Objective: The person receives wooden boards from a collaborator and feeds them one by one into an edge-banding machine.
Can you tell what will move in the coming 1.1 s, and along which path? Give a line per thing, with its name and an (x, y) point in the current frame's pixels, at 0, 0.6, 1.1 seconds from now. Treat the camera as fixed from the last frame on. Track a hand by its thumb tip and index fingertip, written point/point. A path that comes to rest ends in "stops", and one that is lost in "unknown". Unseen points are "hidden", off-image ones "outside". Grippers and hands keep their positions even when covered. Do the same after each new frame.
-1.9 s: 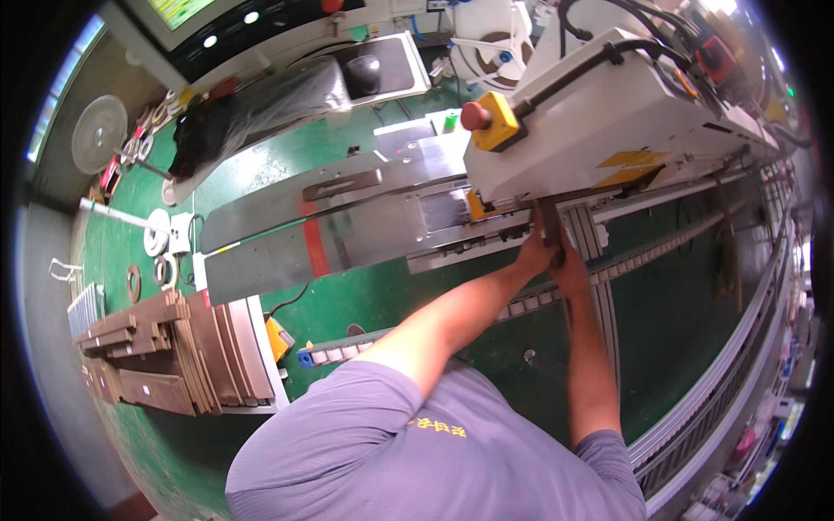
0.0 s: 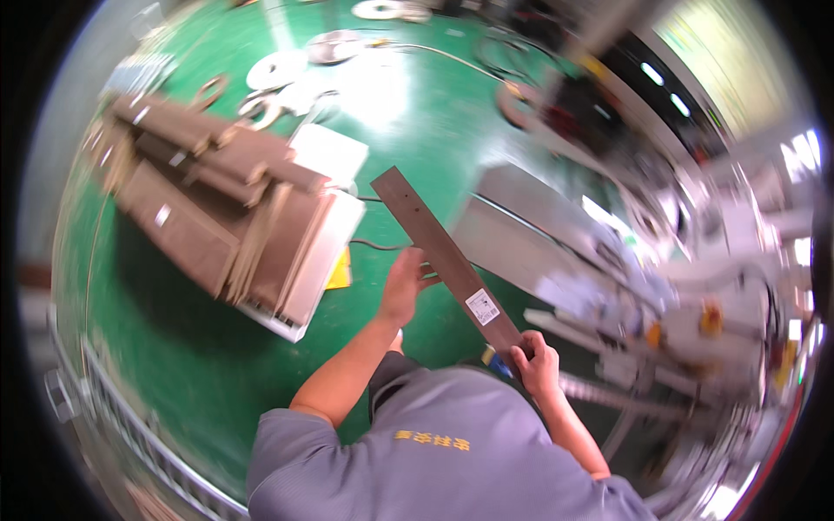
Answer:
narrow brown wooden board with white label: (452, 267) (598, 349) (623, 342)
left hand: (426, 256)/(432, 246) (591, 358)/(594, 319) (609, 364)/(619, 330)
right hand: (511, 350)/(522, 333) (558, 411)/(587, 400) (600, 374)/(625, 357)

